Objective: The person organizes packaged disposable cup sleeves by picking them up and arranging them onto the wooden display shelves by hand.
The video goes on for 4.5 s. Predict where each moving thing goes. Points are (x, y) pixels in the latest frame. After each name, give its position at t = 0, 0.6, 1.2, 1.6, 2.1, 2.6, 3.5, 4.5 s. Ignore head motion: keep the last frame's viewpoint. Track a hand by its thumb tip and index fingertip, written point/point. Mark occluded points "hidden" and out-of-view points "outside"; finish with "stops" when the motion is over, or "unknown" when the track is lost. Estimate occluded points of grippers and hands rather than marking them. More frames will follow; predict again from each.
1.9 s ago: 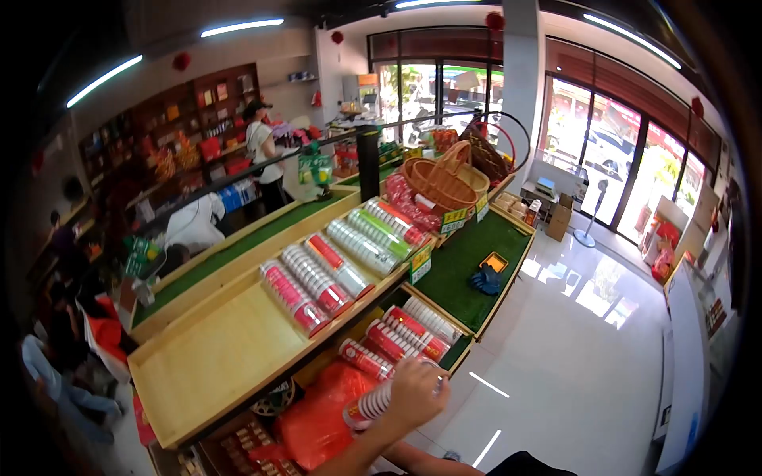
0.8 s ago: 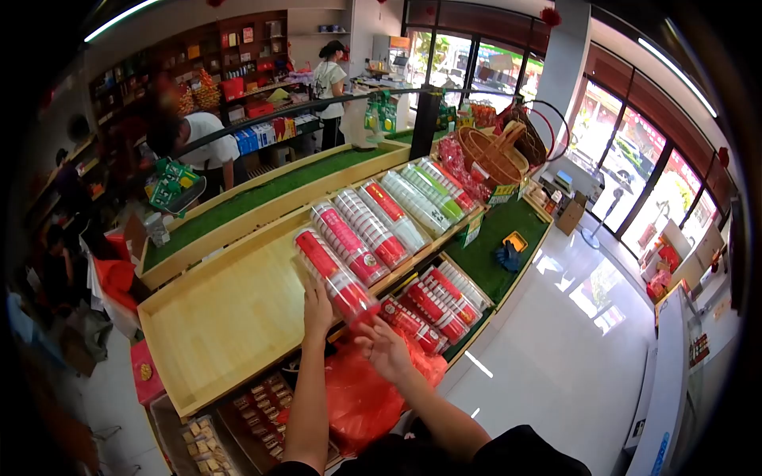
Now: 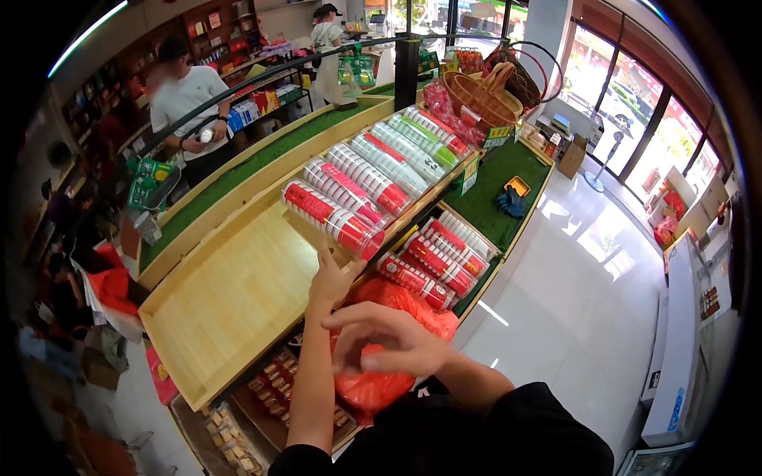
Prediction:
red and white cup sleeve with red label: (332, 219) (332, 219) (316, 218) stops
red and white paper cup sleeve: (454, 249) (454, 249) (454, 249) (454, 249) (454, 249) (454, 249) (454, 249) (486, 256)
left hand: (354, 254)/(318, 235) (363, 260)/(322, 240) (343, 257)/(320, 250) (333, 259)/(317, 267) (335, 266)/(321, 271) (344, 262)/(328, 260) (428, 252)/(419, 244) (469, 223)/(463, 233)
right hand: (361, 357)/(326, 323) (569, 387)/(561, 385) (617, 283)/(612, 270) (562, 320)/(558, 316) (567, 265)/(564, 264) (498, 289)/(492, 287) (484, 277)/(480, 277) (517, 264)/(501, 270)

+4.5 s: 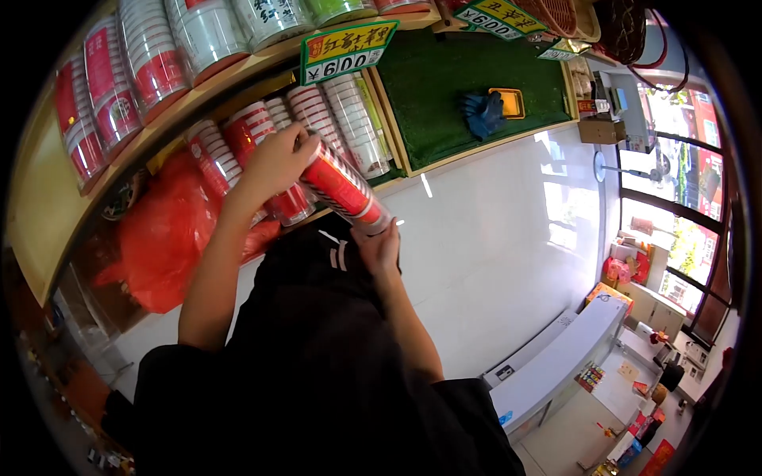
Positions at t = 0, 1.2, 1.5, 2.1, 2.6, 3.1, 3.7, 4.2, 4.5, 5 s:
red and white paper cup sleeve: (342, 187) (421, 282) (375, 280) (118, 326) (63, 238) (45, 177) (46, 163) (56, 160) (55, 153) (55, 153)
left hand: (315, 137)/(301, 145) (375, 307)/(372, 303) (285, 304)/(289, 292) (83, 291)/(77, 262) (54, 229)/(48, 204) (44, 192)/(43, 174) (53, 192)/(49, 176) (53, 192)/(52, 178) (54, 187)/(53, 178) (44, 214)/(48, 201)
right hand: (397, 216)/(374, 205) (465, 244)/(464, 248) (449, 248)/(437, 232) (179, 399)/(139, 360) (95, 306)/(62, 270) (63, 234)/(38, 206) (70, 212)/(47, 186) (215, 260)/(203, 254) (312, 290)/(307, 284) (299, 249)/(299, 243)

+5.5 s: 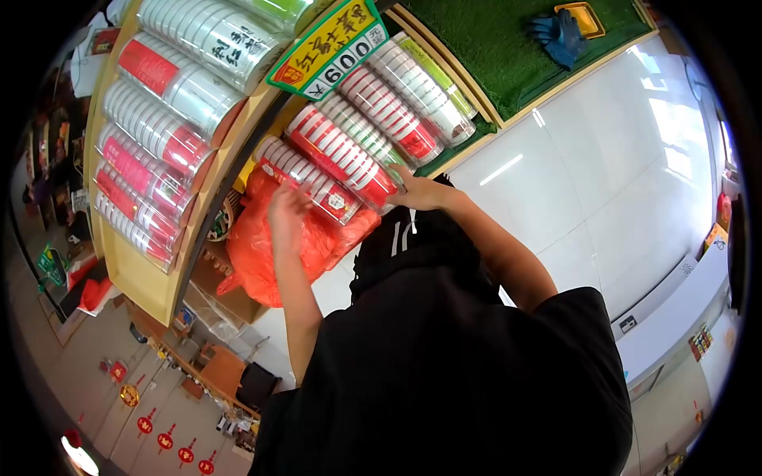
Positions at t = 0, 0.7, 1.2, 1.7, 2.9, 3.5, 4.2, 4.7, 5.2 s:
red and white paper cup sleeve: (343, 158) (321, 185) (289, 265) (285, 335) (214, 289) (188, 298) (142, 281) (125, 251) (136, 244)
left hand: (285, 191)/(288, 182) (301, 199)/(298, 186) (306, 306)/(289, 262) (320, 365)/(300, 318) (309, 330)/(232, 301) (249, 333)/(211, 307) (166, 317)/(154, 291) (156, 272)/(132, 269) (145, 278)/(145, 262)
right hand: (388, 199)/(393, 167) (349, 257)/(350, 205) (342, 326)/(318, 280) (352, 368)/(314, 349) (313, 309)/(255, 282) (270, 315)/(205, 296) (194, 303)/(159, 284) (191, 226)/(186, 221) (383, 151)/(378, 147)

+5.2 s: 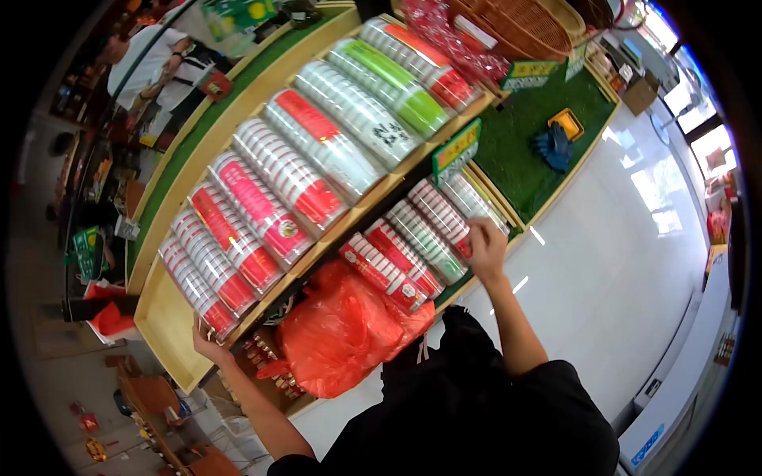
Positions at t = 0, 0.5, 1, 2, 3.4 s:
left hand: (194, 324)/(196, 310) (199, 328)/(204, 328) (204, 328)/(206, 334) stops
right hand: (473, 225)/(468, 223) (529, 114)/(519, 115) (507, 81)/(514, 82) (500, 71)/(496, 75) (520, 84)/(502, 80)

